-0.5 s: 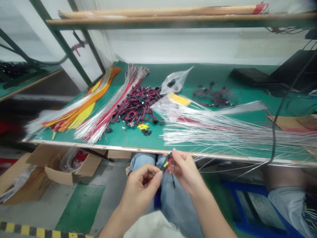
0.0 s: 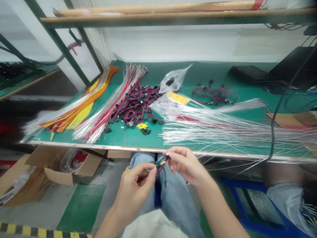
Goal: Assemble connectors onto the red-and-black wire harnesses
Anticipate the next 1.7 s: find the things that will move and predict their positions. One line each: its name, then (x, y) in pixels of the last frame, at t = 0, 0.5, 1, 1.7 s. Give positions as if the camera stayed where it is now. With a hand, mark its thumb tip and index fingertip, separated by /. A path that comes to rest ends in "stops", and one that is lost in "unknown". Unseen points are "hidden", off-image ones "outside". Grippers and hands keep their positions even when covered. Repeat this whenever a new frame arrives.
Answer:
left hand: (155, 171)/(156, 173) (159, 177)/(162, 176) (156, 175)/(161, 170) (156, 170)/(157, 173)
right hand: (167, 153)/(164, 155) (165, 149)/(171, 155) (165, 147)/(171, 154) (159, 150)/(167, 156)

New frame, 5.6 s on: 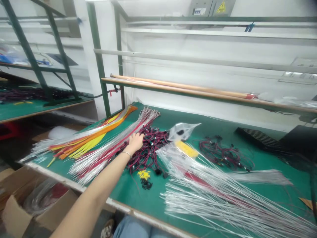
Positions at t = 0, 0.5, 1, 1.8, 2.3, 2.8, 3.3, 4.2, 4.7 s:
red-and-black wire harness: (140, 136) (118, 105) (108, 171) outside outside outside outside outside outside
left hand: (144, 141)/(143, 137) (123, 108)/(122, 110) (96, 182)/(98, 178) outside outside outside outside outside outside

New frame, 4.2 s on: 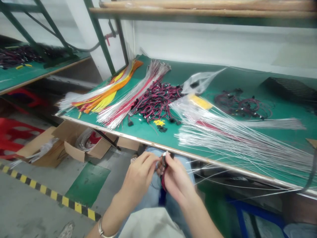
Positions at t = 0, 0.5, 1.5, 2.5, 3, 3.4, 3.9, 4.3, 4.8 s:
red-and-black wire harness: (163, 171) (163, 169) (162, 158) (168, 167) (157, 172) (165, 169) (173, 167) (173, 168) (174, 165)
left hand: (154, 163)/(160, 162) (158, 162)/(158, 169) (162, 161)/(164, 161) unknown
right hand: (165, 152)/(163, 156) (162, 153)/(162, 158) (168, 150)/(157, 147) (182, 147)/(179, 146) (159, 170)/(155, 176) (168, 162)/(168, 170) (171, 164)/(168, 164) (168, 166)/(165, 171) (179, 158)/(180, 167)

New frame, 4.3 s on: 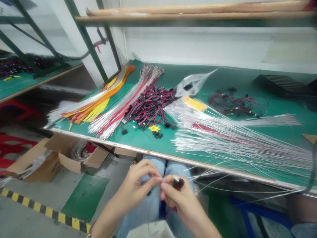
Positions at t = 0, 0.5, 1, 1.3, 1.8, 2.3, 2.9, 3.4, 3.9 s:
red-and-black wire harness: (168, 182) (170, 179) (173, 180) (183, 185) (181, 187) (180, 187) (171, 180) (172, 176) (170, 176)
small yellow sleeve: hidden hidden (160, 144) (177, 170) hidden hidden hidden (184, 183) (182, 185)
left hand: (158, 176)/(160, 180) (151, 125)/(149, 127) (161, 143)/(161, 143) (177, 167)/(174, 168) (177, 169)/(173, 169) (177, 179)/(176, 181) (165, 154)/(166, 156) (155, 135)/(154, 136) (156, 134)/(154, 134)
right hand: (162, 182)/(160, 186) (175, 171)/(176, 179) (181, 171)/(181, 180) (178, 175)/(181, 187) (177, 175)/(180, 187) (176, 178)/(176, 173) (176, 169)/(172, 176) (184, 164)/(180, 166) (182, 166)/(181, 173)

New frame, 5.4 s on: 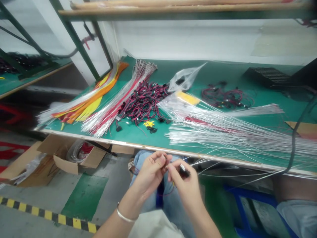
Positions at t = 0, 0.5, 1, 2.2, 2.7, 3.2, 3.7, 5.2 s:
small yellow sleeve: hidden hidden hidden hidden hidden (175, 183) hidden (175, 167)
left hand: (167, 157)/(165, 156) (167, 157)/(165, 155) (166, 156)/(164, 155) (167, 156)/(165, 157) (168, 156)/(166, 155) (167, 157)/(163, 148) (169, 162)/(165, 153) (141, 171)/(150, 163)
right hand: (168, 163)/(169, 174) (167, 164)/(168, 174) (166, 163)/(167, 173) (167, 162)/(167, 171) (167, 161)/(169, 172) (167, 162)/(168, 172) (167, 162)/(170, 159) (178, 148)/(161, 149)

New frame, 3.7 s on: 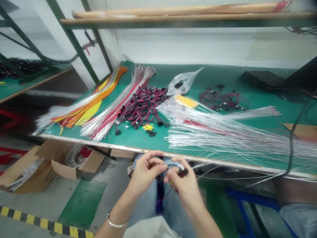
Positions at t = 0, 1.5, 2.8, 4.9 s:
red-and-black wire harness: (168, 179) (169, 180) (173, 182) (152, 182)
left hand: (168, 166)/(165, 157) (140, 176)/(149, 167) (174, 181)/(174, 179) (132, 200)/(117, 218)
right hand: (166, 166)/(169, 163) (177, 152)/(161, 153) (182, 154)/(165, 149) (152, 174)/(143, 179)

